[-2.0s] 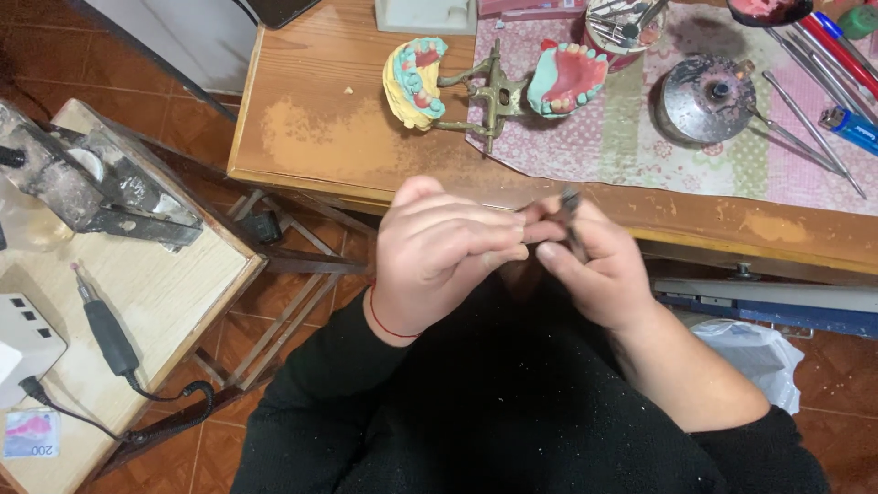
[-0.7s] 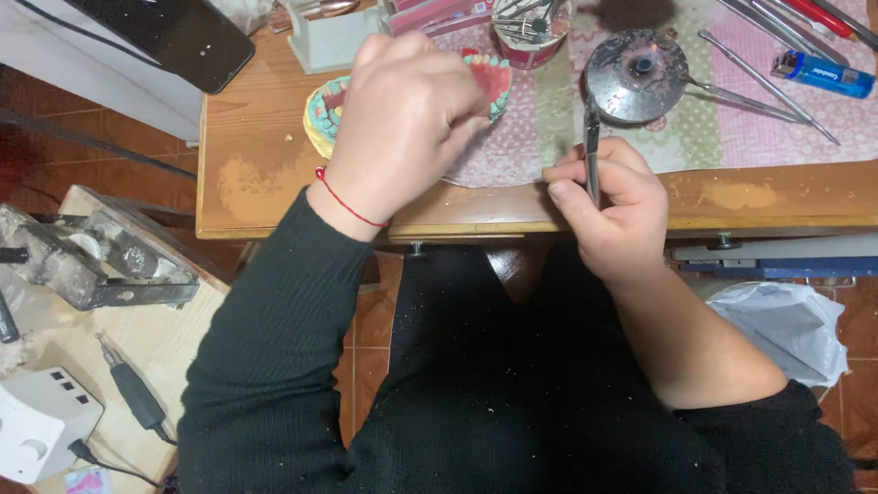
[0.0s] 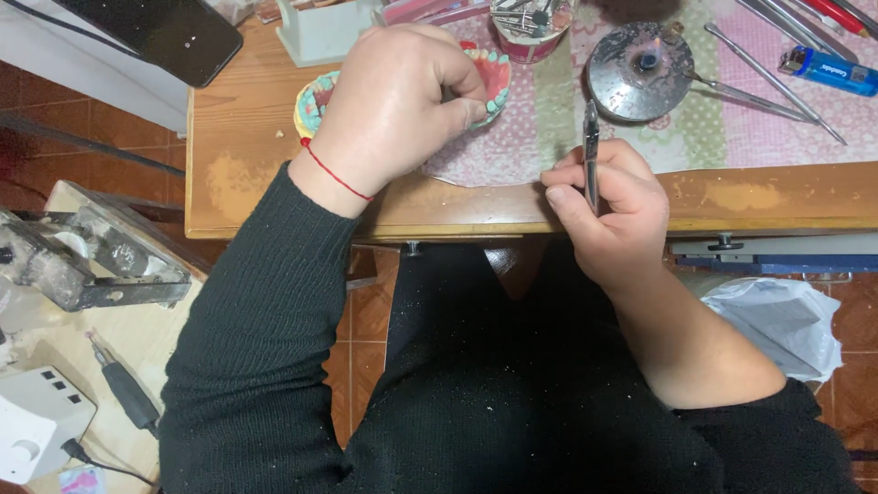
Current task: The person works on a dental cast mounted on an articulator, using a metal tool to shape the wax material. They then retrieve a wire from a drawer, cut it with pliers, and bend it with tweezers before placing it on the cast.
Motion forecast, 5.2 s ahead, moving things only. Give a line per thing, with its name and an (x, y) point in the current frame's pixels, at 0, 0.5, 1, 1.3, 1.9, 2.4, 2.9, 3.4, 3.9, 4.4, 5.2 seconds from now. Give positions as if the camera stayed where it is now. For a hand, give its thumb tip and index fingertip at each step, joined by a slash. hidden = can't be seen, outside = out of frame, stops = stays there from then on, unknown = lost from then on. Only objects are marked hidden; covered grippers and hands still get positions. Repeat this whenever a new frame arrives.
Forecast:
steel pliers: (591, 161) (590, 162) (582, 166) (612, 151) (611, 157) (604, 158) (572, 160) (530, 164) (548, 132) (545, 175) (505, 238)
small piece of wire: hidden hidden (493, 157) (493, 157) hidden hidden (505, 198) (497, 198) (506, 188) (472, 202) (467, 213)
left hand: (481, 108)/(468, 103) (479, 110)/(465, 103) (477, 129)/(462, 128) (479, 185)/(481, 178) (506, 227)/(502, 203) (497, 248)/(496, 241) (486, 206)/(485, 196) (494, 203)/(453, 179) (496, 209)/(490, 195) (459, 209)/(454, 207) (445, 226)/(449, 232)
right hand: (552, 189)/(553, 176) (550, 190)/(553, 177) (554, 194)/(546, 189) (567, 187)/(561, 187) (569, 197)/(562, 195) (564, 198)/(557, 196) (538, 199)/(532, 188) (508, 214)/(499, 202) (520, 180)/(516, 179) (513, 227)/(505, 210) (515, 275)/(469, 245)

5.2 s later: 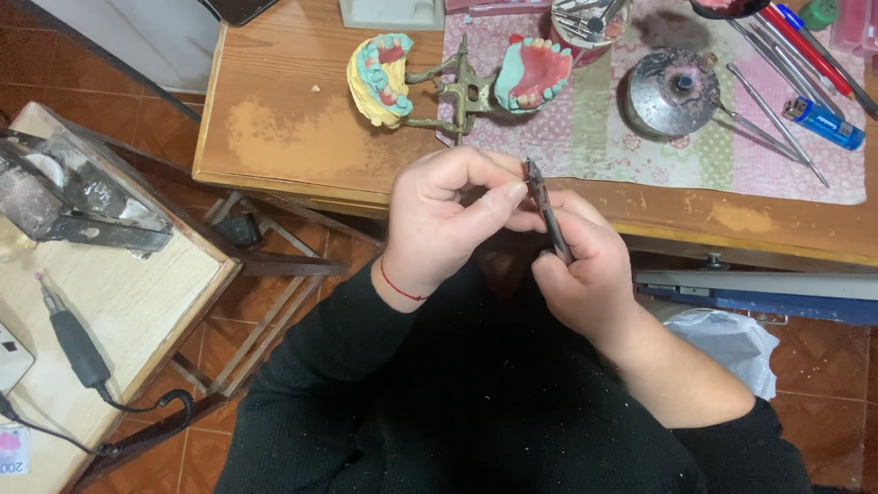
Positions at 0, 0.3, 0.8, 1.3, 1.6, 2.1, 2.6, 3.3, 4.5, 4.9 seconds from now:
steel pliers: (549, 215) (549, 216) (552, 219) (555, 219) (551, 218) (545, 244) (539, 227) (536, 231) (611, 190) (613, 230)
small piece of wire: (525, 182) (525, 183) (527, 187) (523, 188) (523, 186) (521, 214) (515, 189) (513, 202) (543, 215) (550, 217)
left hand: (511, 187)/(513, 194) (514, 190)/(513, 193) (515, 194)/(514, 195) (515, 202)/(533, 175) (514, 193)/(528, 179) (512, 216)/(522, 210) (501, 196)/(499, 187) (502, 205)/(494, 201) (526, 218)/(522, 193) (534, 225)/(543, 219)
right hand: (550, 254)/(515, 216) (552, 251)/(516, 221) (557, 248)/(521, 229) (557, 241)/(531, 233) (555, 240)/(527, 232) (536, 265)/(535, 284) (538, 254)/(518, 257) (537, 247)/(511, 246) (544, 226)/(555, 222) (541, 215)/(567, 214)

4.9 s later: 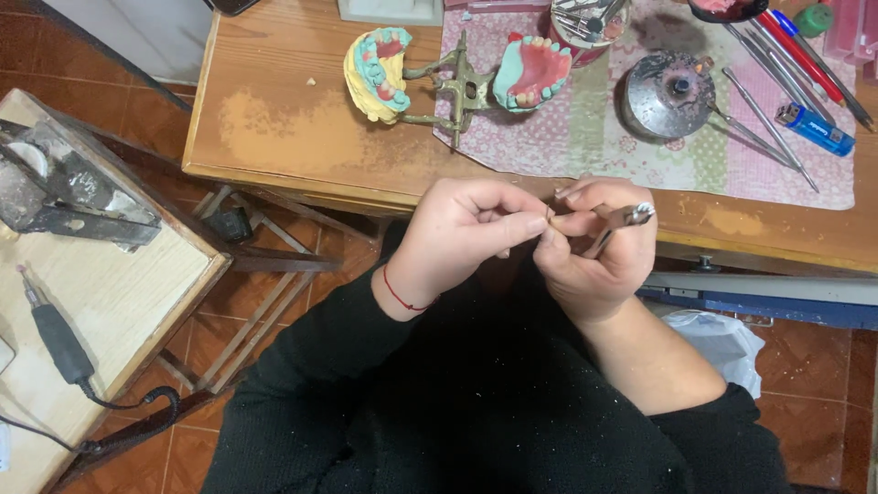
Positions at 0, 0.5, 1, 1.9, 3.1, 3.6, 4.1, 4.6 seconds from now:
steel pliers: (613, 229) (575, 231) (533, 250) (522, 260) (534, 245) (532, 242) (531, 244) (524, 240)
small piece of wire: (550, 215) (512, 187) (516, 242) (505, 253) (515, 217) (513, 214) (510, 219) (502, 210)
left hand: (534, 223)/(542, 217) (502, 196)/(502, 205) (503, 252)/(497, 253) (492, 259)/(486, 259) (516, 227)/(505, 216) (506, 224)/(500, 208) (504, 228)/(500, 210) (495, 216)/(492, 209)
right hand: (542, 213)/(567, 213) (538, 236)/(546, 234) (532, 248)/(518, 240) (516, 253)/(502, 250) (529, 235)/(519, 234) (536, 249)/(513, 231) (534, 248)/(512, 236) (527, 242)/(510, 234)

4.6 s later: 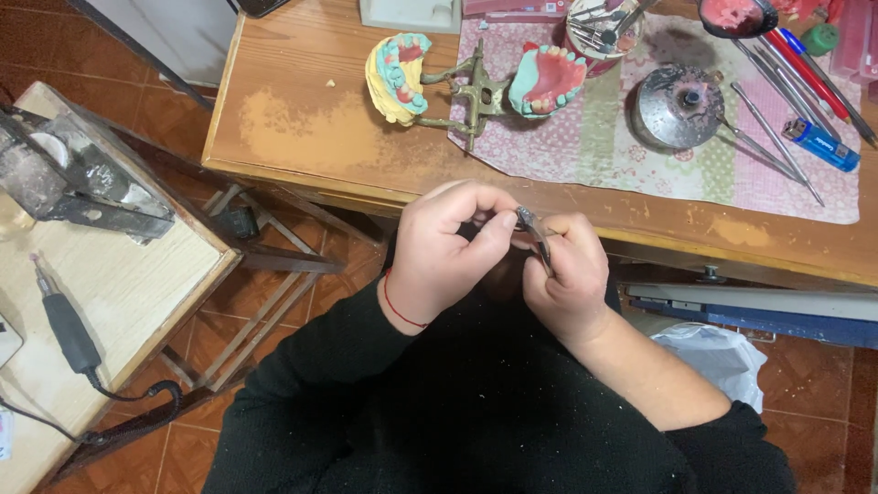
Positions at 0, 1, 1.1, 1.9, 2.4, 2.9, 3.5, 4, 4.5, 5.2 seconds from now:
steel pliers: (538, 242) (550, 286) (555, 294) (857, 217) (876, 200) outside stops
small piece of wire: (516, 213) (534, 268) (539, 278) (529, 195) (530, 151) hidden hidden hidden hidden hidden
double-ended metal wax spatula: (763, 151) (763, 151) (763, 151) (763, 151) (763, 151) (762, 150) (773, 158) (797, 145) (782, 145) (776, 143)
left hand: (511, 217)/(508, 210) (525, 269)/(528, 264) (531, 280)/(532, 275) (515, 194)/(514, 183) (522, 144)/(523, 134) (530, 152)/(532, 132) (526, 149)/(526, 136) stops
right hand: (539, 245)/(523, 236) (538, 307)/(562, 322) (542, 319)/(568, 329) (819, 232)/(811, 234) (850, 232)/(868, 226) (771, 159)/(776, 167) (745, 148)/(763, 136) (820, 138)/(780, 134) (813, 145)/(774, 143) (809, 145)/(770, 141)

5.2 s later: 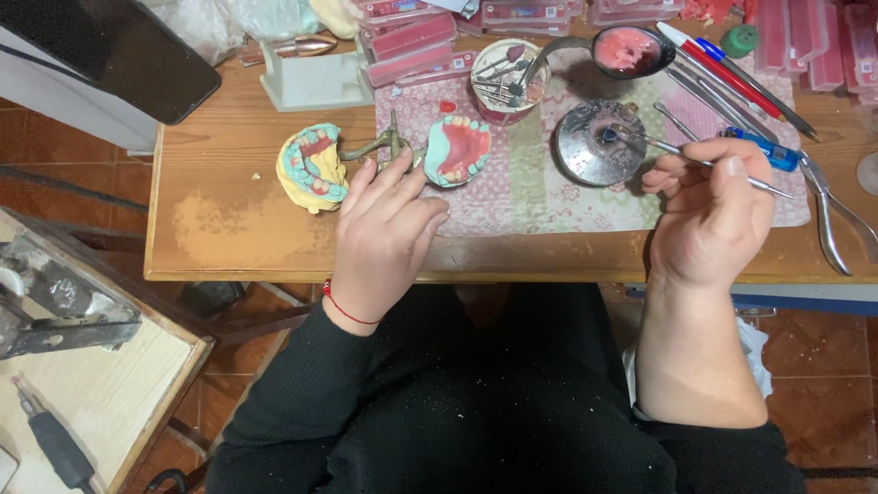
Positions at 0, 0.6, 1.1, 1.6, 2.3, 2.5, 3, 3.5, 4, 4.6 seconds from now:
double-ended metal wax spatula: (705, 162) (748, 99) (735, 94) (742, 93) (740, 92) (746, 99) (741, 107) (711, 145) (603, 187) (519, 235)
right hand: (737, 162)/(700, 160) (781, 96)/(753, 95) (763, 91)/(737, 90) (779, 90)/(736, 92) (793, 91)/(740, 90) (797, 103)/(746, 99) (798, 110)/(746, 110) (755, 142)/(715, 138) (655, 183)/(611, 179) (511, 245)/(504, 226)

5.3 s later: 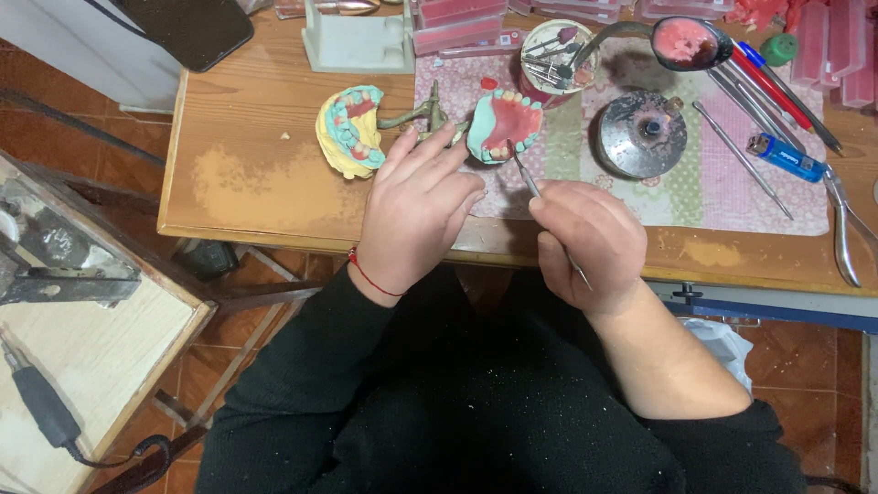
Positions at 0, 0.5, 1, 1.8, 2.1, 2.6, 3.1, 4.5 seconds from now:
small piece of wire: hidden hidden hidden hidden hidden (496, 195) (522, 209) (523, 225)
double-ended metal wax spatula: (550, 215) (549, 228) (547, 228) hidden hidden (731, 184) stops
left hand: (473, 196)/(473, 186) (473, 196)/(473, 186) (473, 196)/(473, 186) (474, 189)/(472, 179) (464, 179)/(462, 169) (481, 200)/(486, 190) (511, 220)/(512, 209) (500, 232)/(519, 219)
right hand: (540, 223)/(539, 205) (536, 232)/(532, 219) (536, 240)/(532, 226) (865, 116)/(845, 90) (736, 174)/(739, 171) (634, 198)/(635, 199) (525, 214)/(526, 209) (534, 224)/(521, 228)

